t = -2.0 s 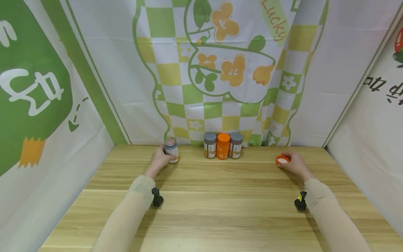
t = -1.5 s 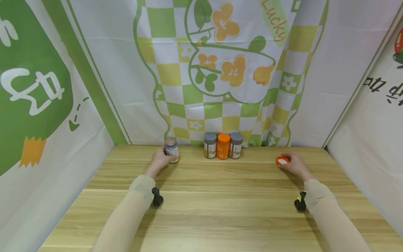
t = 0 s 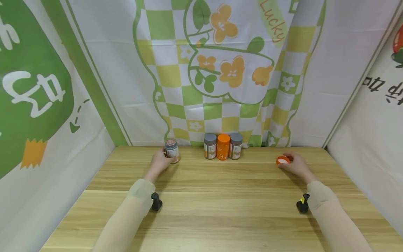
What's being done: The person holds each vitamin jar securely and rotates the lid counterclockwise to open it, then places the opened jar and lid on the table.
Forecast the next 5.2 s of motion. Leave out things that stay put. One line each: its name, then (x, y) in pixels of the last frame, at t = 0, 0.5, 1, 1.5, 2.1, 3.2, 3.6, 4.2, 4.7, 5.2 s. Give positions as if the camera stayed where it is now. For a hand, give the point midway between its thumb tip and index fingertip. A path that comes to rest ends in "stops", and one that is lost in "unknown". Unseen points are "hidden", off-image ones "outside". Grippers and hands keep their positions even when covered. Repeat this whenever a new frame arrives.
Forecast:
left hand: (168, 153) (164, 149) (172, 150) (182, 149) (191, 147) (201, 147) stops
right hand: (274, 158) (274, 157) (266, 158) (257, 160) (248, 161) (243, 163) (244, 163) (244, 162) (243, 162) (238, 161)

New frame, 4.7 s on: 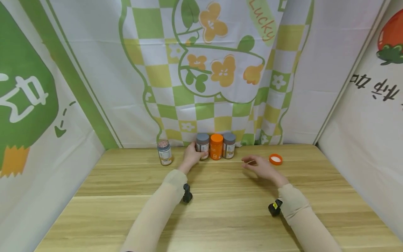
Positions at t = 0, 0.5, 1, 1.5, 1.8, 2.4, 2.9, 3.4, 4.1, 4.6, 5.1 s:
gray vitamin jar with white and orange label: (203, 148) (201, 148) (203, 150) (205, 151) (208, 151) (212, 154) (214, 158) (218, 160) (218, 162) (219, 164) (219, 165)
gray jar lid with orange inner rim: (203, 137) (202, 137) (205, 141) (209, 142) (211, 144) (216, 147) (221, 150) (227, 154) (228, 157) (228, 159) (229, 160)
left hand: (198, 147) (197, 147) (198, 150) (200, 151) (202, 153) (206, 156) (209, 158) (212, 162) (213, 163) (213, 164) (215, 166)
right hand: (236, 162) (232, 160) (226, 159) (222, 155) (222, 154) (220, 149) (220, 147) (219, 147) (217, 152) (218, 153) (220, 155)

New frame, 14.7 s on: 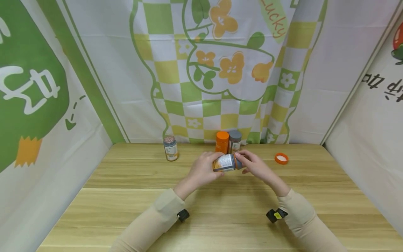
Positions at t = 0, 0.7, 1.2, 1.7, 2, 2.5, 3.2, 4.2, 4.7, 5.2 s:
gray vitamin jar with white and orange label: (224, 163) (223, 163) (223, 164) (224, 164) (224, 164) (223, 163) (221, 161) (214, 158) (210, 157) (206, 157)
gray jar lid with orange inner rim: (238, 162) (237, 161) (237, 161) (238, 161) (238, 161) (240, 160) (241, 157) (244, 159) (246, 161) (247, 163)
left hand: (219, 164) (218, 164) (218, 164) (218, 164) (218, 164) (217, 164) (215, 162) (209, 160) (205, 159) (202, 159)
right hand: (229, 154) (228, 155) (229, 156) (229, 157) (230, 157) (231, 156) (233, 154) (237, 156) (238, 157) (239, 159)

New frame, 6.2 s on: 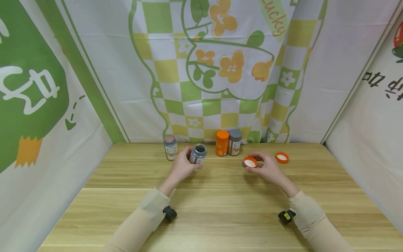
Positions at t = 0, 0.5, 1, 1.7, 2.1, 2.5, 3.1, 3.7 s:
gray vitamin jar with white and orange label: (197, 156) (190, 155) (186, 155) (181, 156) (179, 156) (176, 157) (172, 158) (169, 158)
gray jar lid with orange inner rim: (250, 164) (254, 164) (259, 166) (267, 168) (271, 167) (276, 168) (281, 168) (283, 168)
left hand: (194, 158) (187, 156) (184, 156) (178, 156) (176, 155) (174, 156) (169, 156) (165, 156)
right hand: (240, 161) (245, 162) (250, 163) (258, 165) (262, 164) (266, 165) (270, 165) (272, 166)

